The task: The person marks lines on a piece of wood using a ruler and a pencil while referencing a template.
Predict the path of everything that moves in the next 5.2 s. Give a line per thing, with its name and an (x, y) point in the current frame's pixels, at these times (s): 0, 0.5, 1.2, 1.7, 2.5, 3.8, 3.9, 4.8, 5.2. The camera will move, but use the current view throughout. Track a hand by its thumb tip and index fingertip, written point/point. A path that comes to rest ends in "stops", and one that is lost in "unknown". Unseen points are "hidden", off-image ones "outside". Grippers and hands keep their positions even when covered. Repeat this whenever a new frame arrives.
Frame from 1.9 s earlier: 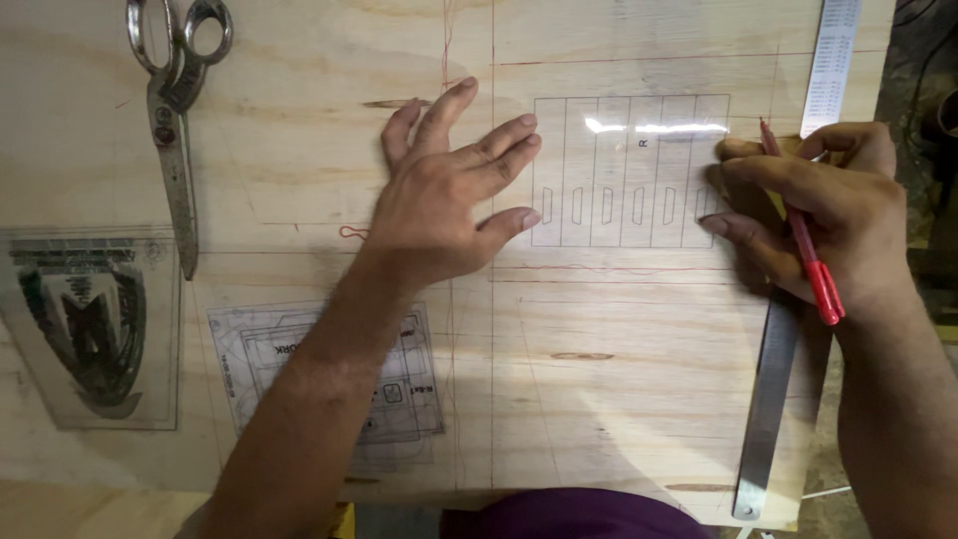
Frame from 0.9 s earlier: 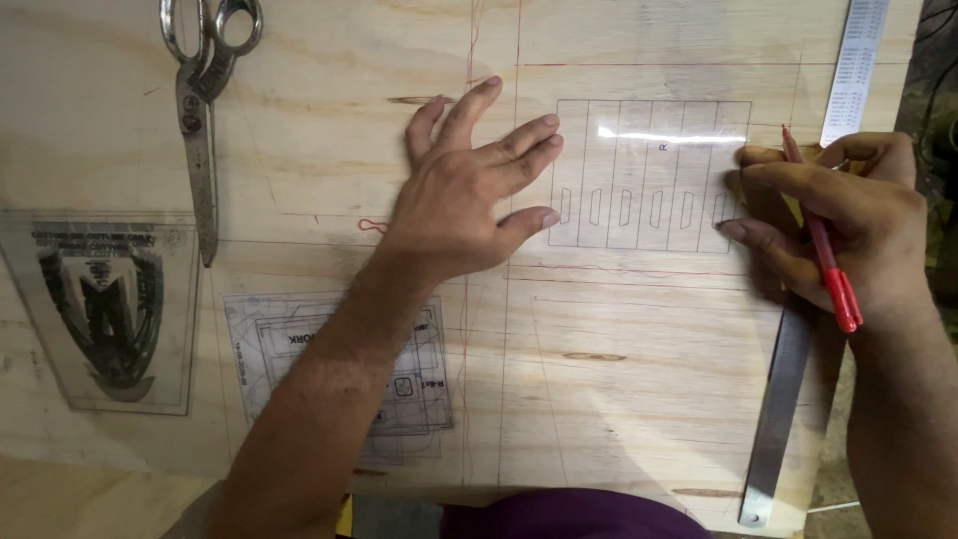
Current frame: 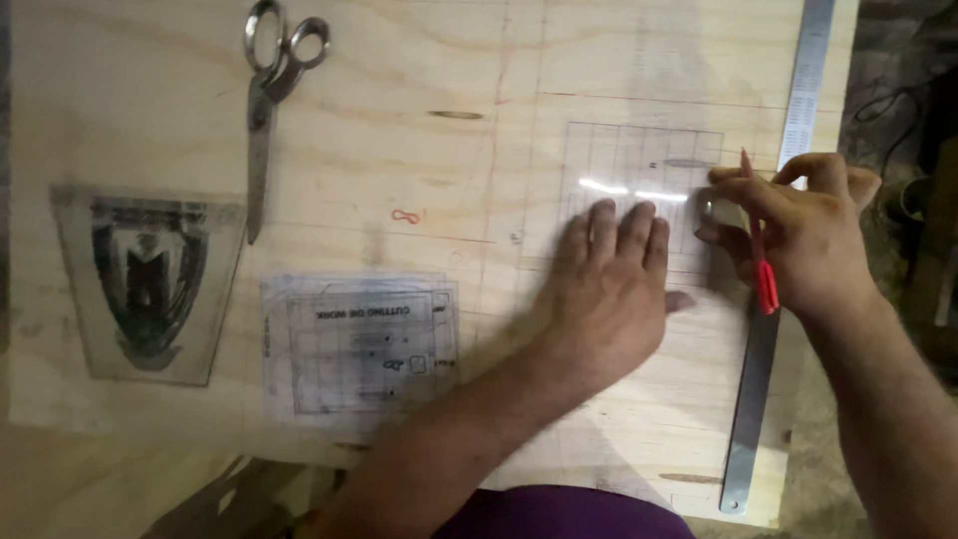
red pen: (759, 243) (829, 193) (634, 115) (640, 122) (639, 145) (709, 67) (707, 67) (893, 105) (875, 133)
left hand: (686, 292)/(657, 212) (710, 316)/(663, 234) (699, 303)/(663, 279) (701, 297)/(668, 276) (700, 306)/(664, 292) (677, 308)/(655, 282) (676, 310)/(658, 289) (706, 285)/(670, 220) (709, 281)/(666, 217)
right hand: (705, 237)/(719, 187) (711, 178)/(693, 164) (583, 184)/(590, 172) (589, 188)/(592, 180) (583, 205)/(583, 200) (625, 94)/(626, 81) (623, 92)/(626, 80) (789, 115)/(791, 109) (783, 125)/(787, 114)

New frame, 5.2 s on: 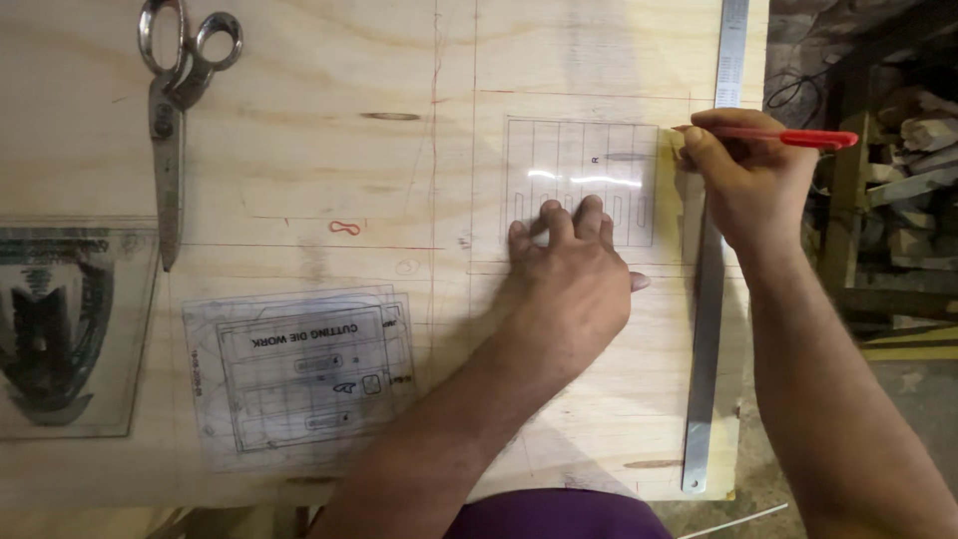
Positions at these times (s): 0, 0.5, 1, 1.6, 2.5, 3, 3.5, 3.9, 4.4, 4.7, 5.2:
red pen: (768, 135) (719, 169) (710, 264) (721, 244) (632, 236) (650, 236) (746, 224) (788, 213) (763, 222) (773, 204) (757, 193)
left hand: (642, 277)/(598, 219) (633, 265)/(584, 220) (599, 255)/(574, 213) (611, 178)/(603, 184) (622, 164)/(617, 161) (625, 161)/(617, 155) (626, 169)/(610, 160) (596, 175)/(571, 167) (567, 191)/(562, 170) (573, 201)/(572, 149) (581, 200)/(581, 138)
right hand: (693, 130)/(696, 120) (667, 148)/(670, 138) (662, 234)/(661, 221) (648, 237)/(645, 214) (559, 226)/(557, 208) (579, 221)/(576, 207) (660, 217)/(666, 208) (706, 206)/(712, 201) (677, 205)/(685, 199) (681, 183)/(692, 180) (673, 177)/(680, 175)

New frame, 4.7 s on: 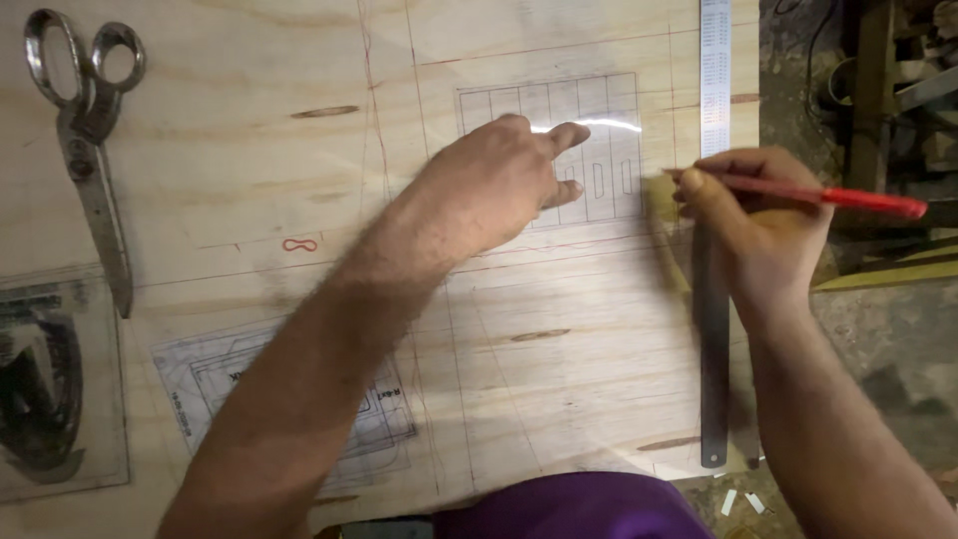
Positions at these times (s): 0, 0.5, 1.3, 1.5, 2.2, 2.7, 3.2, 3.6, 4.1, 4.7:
red pen: (796, 190) (778, 178) (783, 209) (781, 206) (739, 245) (716, 267) (723, 254) (730, 247) (663, 266) (665, 269)
left hand: (572, 194)/(570, 136) (581, 194)/(579, 123) (580, 188)/(582, 121) (580, 186)/(586, 121) (583, 183)/(585, 111) (587, 183)/(593, 105) (590, 184)/(596, 104) (588, 179)/(595, 99) (598, 170)/(609, 136) (607, 167)/(613, 146)
right hand: (691, 170)/(703, 166) (682, 164)/(690, 161) (683, 186)/(694, 185) (683, 183)/(693, 187) (649, 225)/(659, 217) (632, 229)/(637, 232) (639, 221)/(647, 220) (639, 218)/(648, 225) (580, 237)/(590, 225) (583, 233)/(591, 235)

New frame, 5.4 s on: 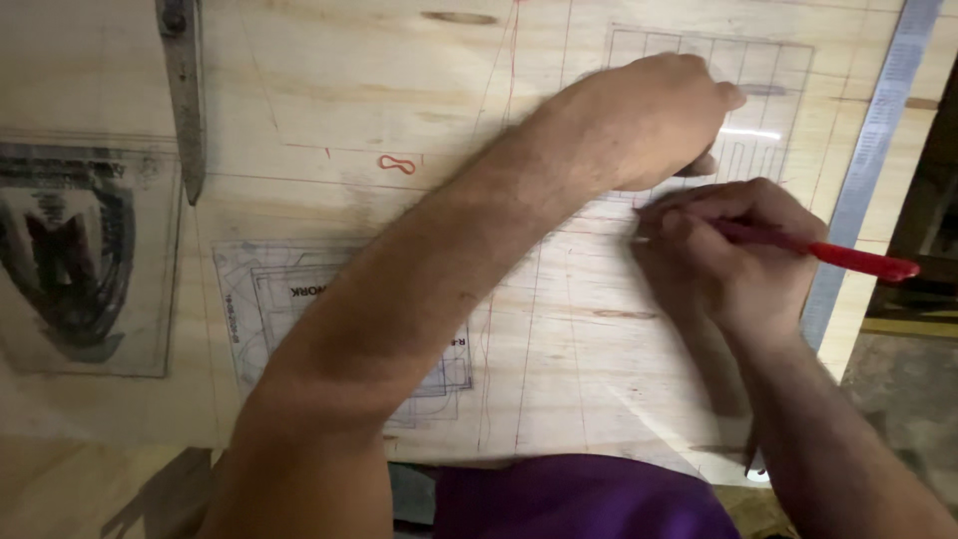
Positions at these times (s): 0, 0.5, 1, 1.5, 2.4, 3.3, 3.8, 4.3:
red pen: (781, 243) (921, 271) (949, 192) (909, 171) outside (947, 109) (849, 91) (933, 127)
left hand: (701, 148)/(725, 109) (695, 180)/(706, 120) (685, 198)/(668, 190) (666, 199)/(686, 193) (707, 193)/(703, 137) (699, 224)/(705, 204) (680, 241)/(684, 221) (664, 241)/(652, 242)
right hand: (683, 214)/(693, 214) (808, 230)/(816, 235) (828, 157)/(838, 154) (846, 105)/(840, 89) (907, 100)/(884, 71) (838, 96)/(847, 79) (808, 120)/(829, 95) (824, 111)/(836, 94)

